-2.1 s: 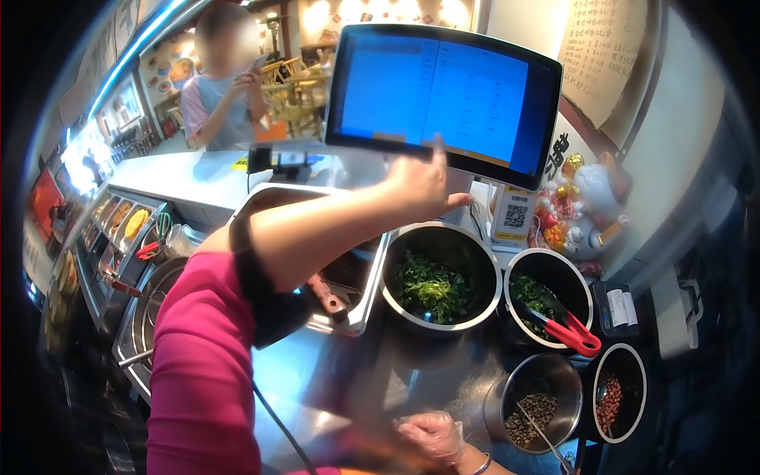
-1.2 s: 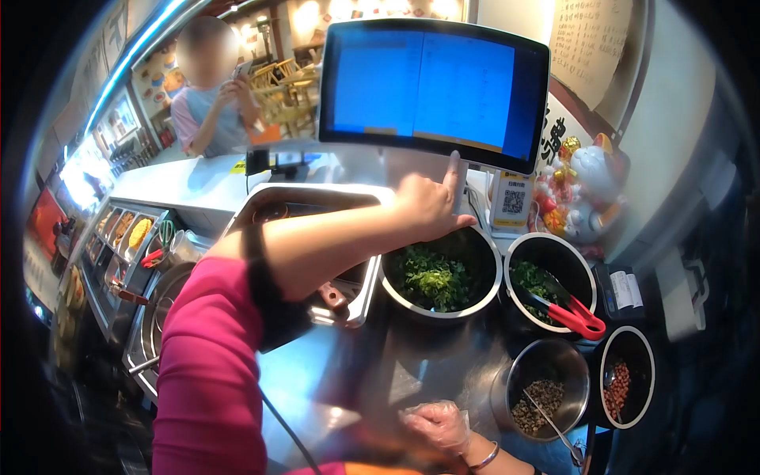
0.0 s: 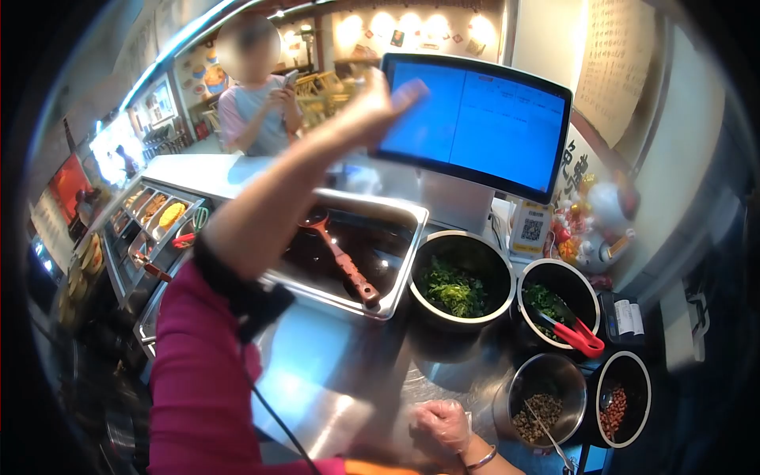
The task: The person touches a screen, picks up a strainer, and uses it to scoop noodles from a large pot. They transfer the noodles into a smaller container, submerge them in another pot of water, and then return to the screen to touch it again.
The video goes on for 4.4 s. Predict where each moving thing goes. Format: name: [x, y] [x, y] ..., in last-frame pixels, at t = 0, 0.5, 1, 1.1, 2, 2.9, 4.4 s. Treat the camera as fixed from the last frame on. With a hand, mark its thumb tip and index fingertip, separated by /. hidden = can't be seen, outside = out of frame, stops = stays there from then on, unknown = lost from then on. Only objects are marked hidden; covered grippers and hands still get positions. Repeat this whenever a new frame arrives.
left hand: [427, 87]/[385, 90] [110, 463]/[109, 457] outside outside unknown
right hand: [419, 413]/[417, 415] [426, 409]/[421, 413] [236, 446]/[242, 446] [207, 447]/[212, 453] [145, 399]/[149, 402] [127, 343]/[129, 345] [123, 353]/[127, 354]

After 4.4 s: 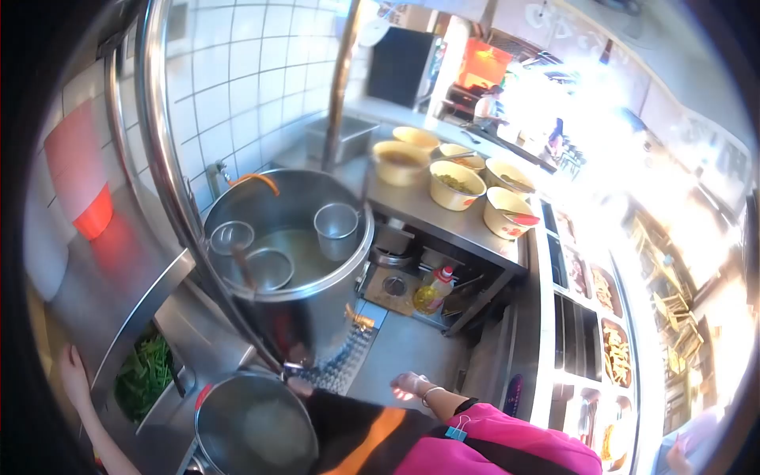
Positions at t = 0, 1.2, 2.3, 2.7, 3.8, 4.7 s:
perforated metal strainer basket: [337, 229] [346, 196] outside outside outside [251, 429]
bunch of white noodles: hidden hidden [260, 446] [260, 446] [267, 442] [158, 366]
right hand: [393, 383]/[396, 391] [371, 139]/[373, 139] [248, 432]/[244, 414] [272, 428]/[269, 414] [268, 456]/[272, 448] unknown

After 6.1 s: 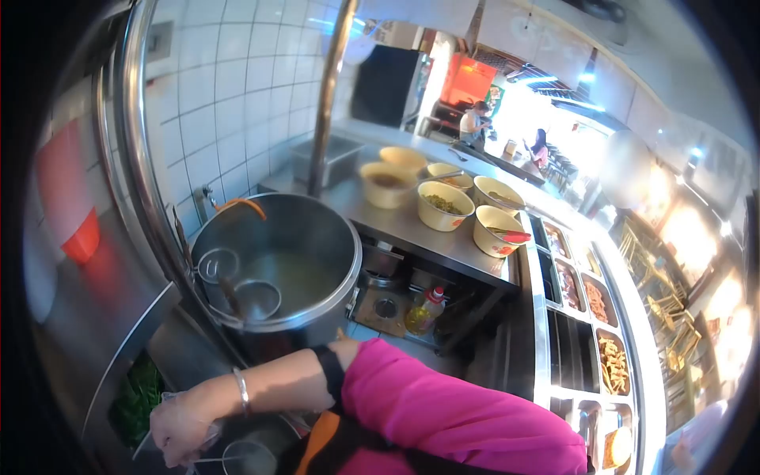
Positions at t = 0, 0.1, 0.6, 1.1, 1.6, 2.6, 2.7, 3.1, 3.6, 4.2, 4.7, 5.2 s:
perforated metal strainer basket: hidden hidden [239, 460] [228, 473] outside outside outside outside outside outside outside outside
bunch of white noodles: hidden hidden [177, 466] outside outside outside outside outside outside outside [253, 474] outside

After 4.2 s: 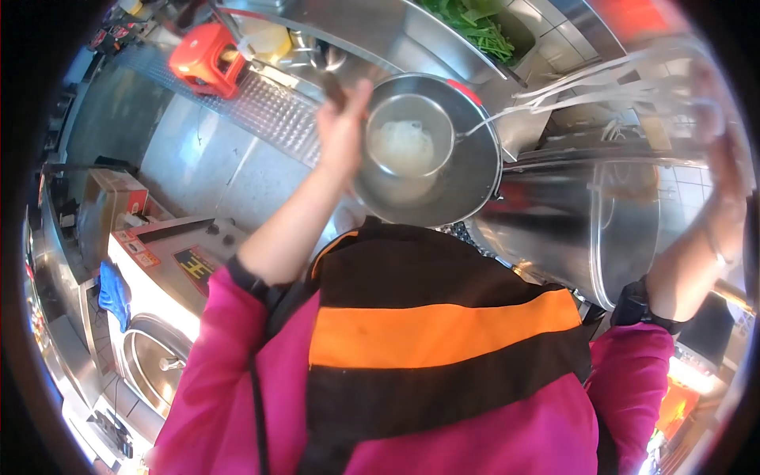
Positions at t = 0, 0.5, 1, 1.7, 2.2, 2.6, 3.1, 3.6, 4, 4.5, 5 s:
perforated metal strainer basket: [410, 135] [436, 144] [289, 140] [259, 253] [252, 231] [255, 222] [356, 129] [425, 151] [343, 156] [252, 234] [250, 236]
bunch of white noodles: [401, 146] [428, 154] [310, 125] [262, 255] [256, 233] [264, 219] [368, 127] [418, 160] [362, 143] hidden hidden
left hand: [365, 85]/[363, 105] [411, 94]/[405, 114] [157, 179]/[183, 198] [183, 288]/[198, 302] [177, 271]/[192, 286] [165, 260]/[182, 275] [208, 106]/[224, 133] [384, 93]/[377, 117] [182, 137]/[201, 175] [137, 267]/[162, 292] [137, 273]/[162, 296]

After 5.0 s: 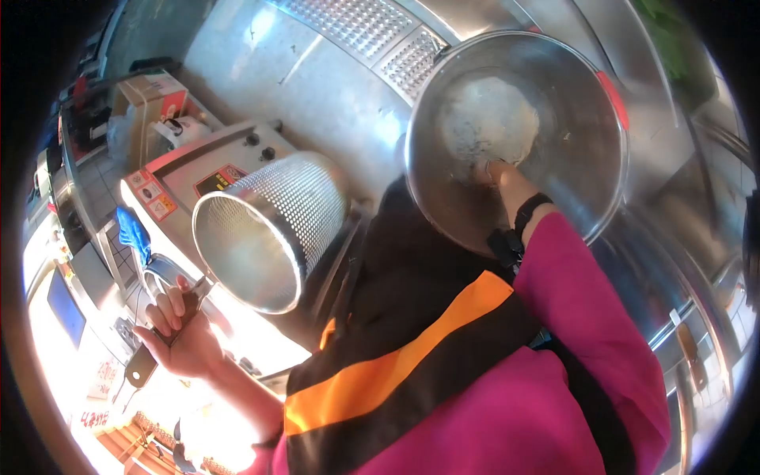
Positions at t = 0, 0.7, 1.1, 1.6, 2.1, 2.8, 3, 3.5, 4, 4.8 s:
perforated metal strainer basket: [261, 240] [226, 204] [233, 194] [272, 185] [263, 181] [415, 447] [311, 310] [191, 196] [182, 213] hidden
bunch of white noodles: hidden [242, 188] [245, 183] [281, 180] [282, 159] [376, 431] [304, 312] [207, 189] [193, 207] hidden
left hand: [135, 327]/[165, 337] [102, 276]/[128, 287] [123, 257]/[145, 268] [151, 239]/[172, 254] [114, 265]/[144, 279] [75, 375]/[213, 339] [90, 201]/[158, 234] [97, 254]/[120, 268] [113, 261]/[132, 277] unknown
right hand: [473, 175]/[474, 172] [568, 161]/[564, 151] [541, 154]/[562, 142] [479, 132]/[464, 116] [481, 166]/[480, 165] [596, 471]/[636, 439] [704, 347]/[704, 281] [572, 81]/[581, 58] [612, 86]/[627, 114] unknown

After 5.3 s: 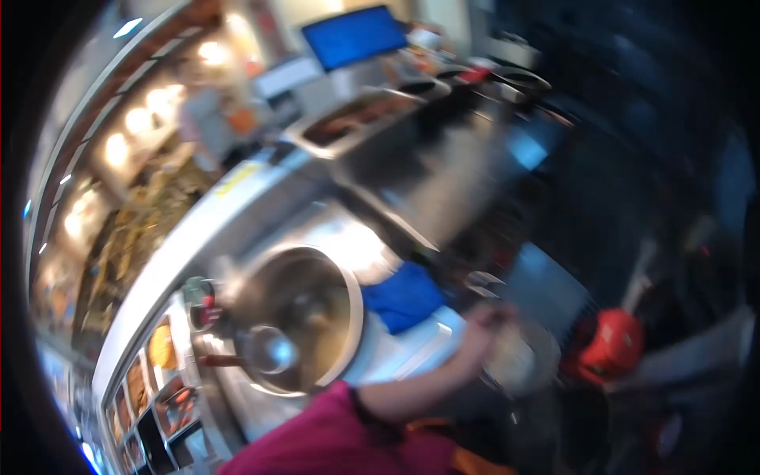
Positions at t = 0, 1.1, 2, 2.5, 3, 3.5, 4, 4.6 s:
perforated metal strainer basket: hidden [611, 166] [611, 112] [625, 108] [645, 114] [660, 114] [660, 114] [655, 109]
steel bucket with handle: hidden [628, 223] [640, 196] [646, 193] [649, 193] [667, 154] hidden hidden
bunch of white noodles: hidden [611, 167] [613, 115] [626, 110] [645, 115] [660, 115] [660, 115] [656, 110]
large round steel lid: hidden hidden [696, 167] [696, 167] [696, 167] [696, 167] [696, 174] [692, 132]

